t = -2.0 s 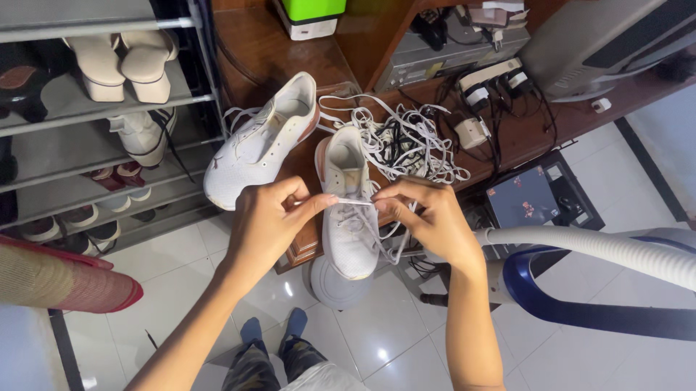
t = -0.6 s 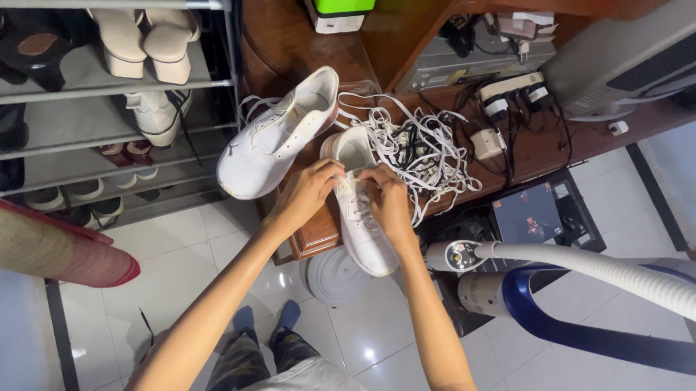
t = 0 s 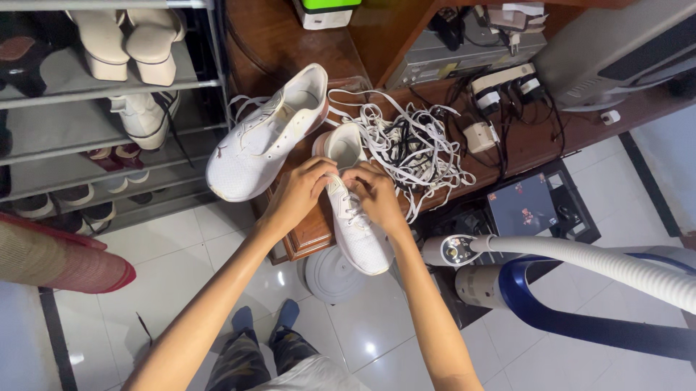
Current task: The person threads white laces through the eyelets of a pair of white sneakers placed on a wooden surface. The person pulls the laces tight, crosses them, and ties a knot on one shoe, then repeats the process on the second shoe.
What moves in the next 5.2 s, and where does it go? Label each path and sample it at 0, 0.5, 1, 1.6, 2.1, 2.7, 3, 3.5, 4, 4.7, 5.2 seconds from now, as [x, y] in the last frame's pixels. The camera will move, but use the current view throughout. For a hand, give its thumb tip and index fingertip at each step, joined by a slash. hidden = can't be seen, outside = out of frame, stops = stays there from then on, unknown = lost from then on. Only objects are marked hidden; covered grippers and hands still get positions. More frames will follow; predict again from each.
white sneaker with pink heel: [355, 202] [353, 201] [351, 206] [348, 201] [343, 216] [328, 203] [327, 196] [327, 196] [327, 196] [327, 196] [328, 209]
white shoelace: [350, 202] [347, 203] [345, 207] [340, 193] [325, 199] [335, 212] [334, 214] [335, 198] [337, 209] [329, 211] [330, 214]
left hand: [331, 181]/[332, 171] [329, 177]/[324, 164] [329, 181]/[322, 179] [285, 163]/[292, 171] outside [318, 196]/[312, 184] [286, 175]/[302, 185] [353, 242]/[351, 194] [311, 221]/[312, 227] [352, 269]/[340, 281] [328, 186]/[319, 173]
right hand: [349, 185]/[344, 180] [345, 182]/[339, 170] [352, 188]/[348, 169] [357, 178]/[341, 164] [368, 181]/[363, 163] [356, 206]/[362, 203] [373, 200]/[369, 203] [381, 228]/[377, 211] [462, 240]/[446, 225] [362, 278]/[364, 267] [342, 186]/[341, 181]

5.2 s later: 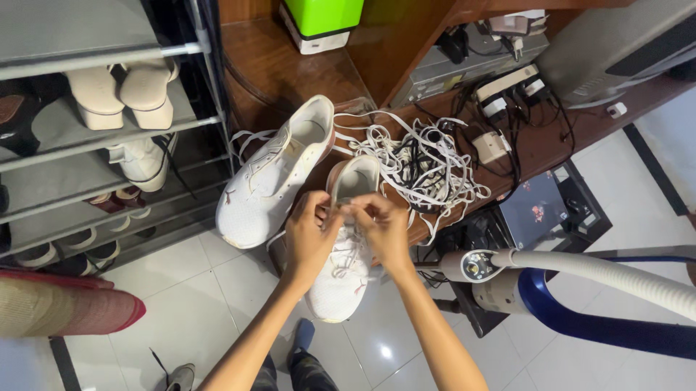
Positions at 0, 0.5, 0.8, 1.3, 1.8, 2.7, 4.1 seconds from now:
white sneaker with pink heel: [344, 239] [341, 238] [339, 237] [344, 236] [345, 229] [343, 234] [340, 224]
white shoelace: [344, 239] [338, 245] [335, 244] [331, 227] [327, 228] [321, 228] [339, 232]
left hand: [338, 210]/[329, 198] [321, 211]/[321, 204] [316, 208]/[320, 200] [314, 207]/[312, 205] unknown
right hand: [353, 208]/[351, 203] [339, 215]/[336, 203] [336, 214]/[336, 205] [328, 234]/[336, 192] [387, 195]/[379, 181] [362, 233]/[359, 221] [362, 280]/[358, 265]

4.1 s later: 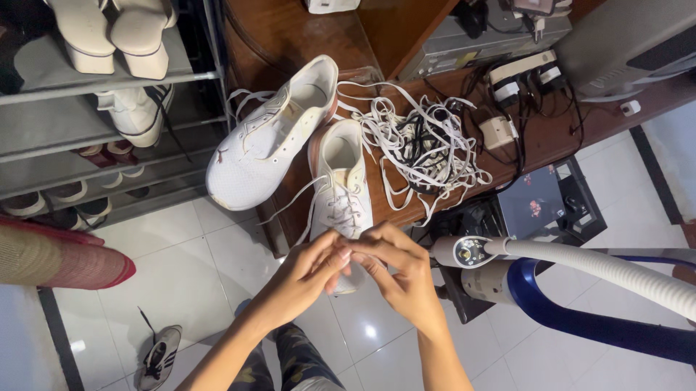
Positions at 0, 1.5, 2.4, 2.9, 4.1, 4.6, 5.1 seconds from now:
white sneaker with pink heel: [340, 201] [341, 210] [342, 215] [342, 220] [329, 216] [347, 197] [394, 163]
white shoelace: [338, 209] [352, 223] [360, 228] [360, 214] [336, 210] [373, 190] [395, 162]
left hand: [346, 258]/[346, 265] [356, 185]/[353, 180] [354, 186]/[357, 152] [348, 199]/[347, 162] [271, 168]/[262, 184] [346, 290]/[340, 211] [305, 185]/[270, 121]
right hand: [357, 260]/[355, 244] [364, 191]/[366, 179] [368, 187]/[366, 182] [536, 178]/[531, 174] [434, 182]/[429, 185] [379, 201]/[383, 183] [453, 157]/[454, 152]

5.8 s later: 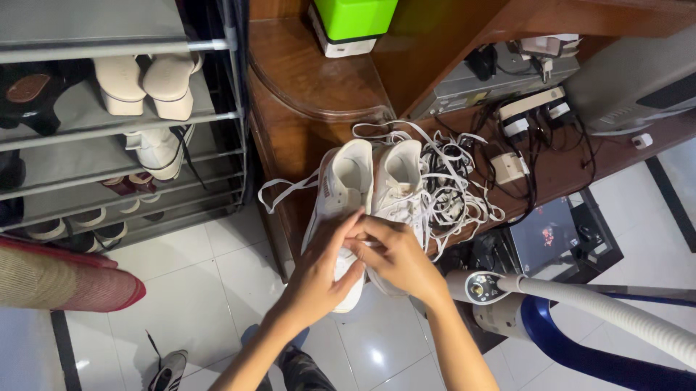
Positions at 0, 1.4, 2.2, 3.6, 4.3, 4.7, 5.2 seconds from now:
white shoelace: [381, 214] [313, 211] [343, 263] [388, 259] [376, 241] [370, 242] [372, 235]
left hand: [360, 262]/[345, 218] [352, 279]/[343, 260] [333, 274]/[330, 282] [351, 256]/[344, 218] [348, 259]/[337, 246] [349, 260]/[337, 242] [348, 257]/[346, 240]
right hand: [356, 245]/[351, 235] [360, 293]/[346, 277] [420, 298]/[415, 287] [385, 268]/[384, 261] [373, 247]/[367, 238] [369, 252]/[368, 244] [357, 258]/[363, 252]

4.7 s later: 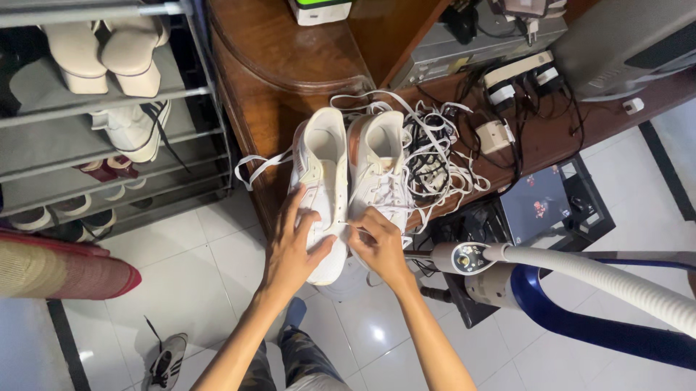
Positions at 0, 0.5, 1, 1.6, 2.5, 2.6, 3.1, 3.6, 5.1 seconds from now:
white shoelace: [353, 220] [355, 213] [354, 212] [349, 223] [337, 221] [338, 222] [303, 206] [320, 220] [305, 220]
left hand: [332, 238]/[319, 220] [331, 236]/[328, 218] [329, 231]/[331, 211] [329, 223]/[324, 220] [327, 225]/[324, 219] [327, 223]/[324, 220] [275, 202]/[281, 199] [312, 215]/[309, 212] [299, 212]/[299, 215]
right hand: [353, 230]/[351, 222] [341, 236]/[347, 230] [344, 221]/[344, 217] [341, 222]/[343, 216] [339, 224]/[339, 221] [337, 225]/[342, 217] [323, 233]/[320, 210] [323, 225]/[323, 213] [325, 234]/[310, 215]

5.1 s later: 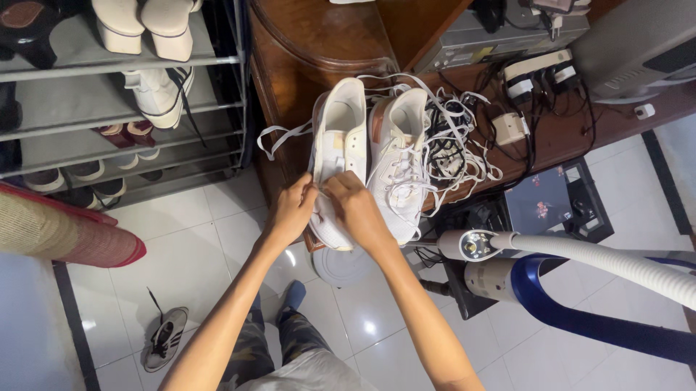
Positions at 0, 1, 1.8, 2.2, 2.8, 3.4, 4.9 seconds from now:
white shoelace: [320, 191] [317, 195] [297, 190] [298, 174] [311, 192] [234, 172] [283, 206]
left hand: [313, 185]/[312, 189] [312, 194]/[309, 190] [277, 197]/[281, 199] [234, 173]/[235, 175] [309, 208]/[304, 205] [174, 165]/[186, 179] [280, 198]/[291, 196]
right hand: [338, 207]/[326, 187] [331, 192]/[325, 185] [310, 213]/[329, 172] [304, 213]/[321, 183] [311, 222]/[339, 181] [309, 219]/[339, 177] [307, 225]/[337, 177]

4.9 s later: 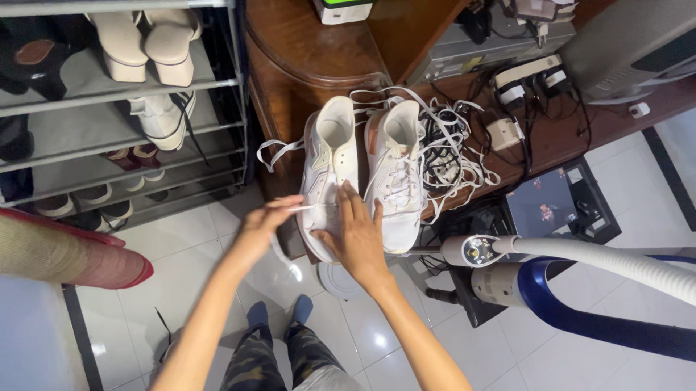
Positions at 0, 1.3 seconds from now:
white shoelace: [289, 217] [397, 201]
left hand: [286, 210]/[297, 208] [386, 214]/[385, 209]
right hand: [313, 235]/[340, 188] [408, 203]/[394, 181]

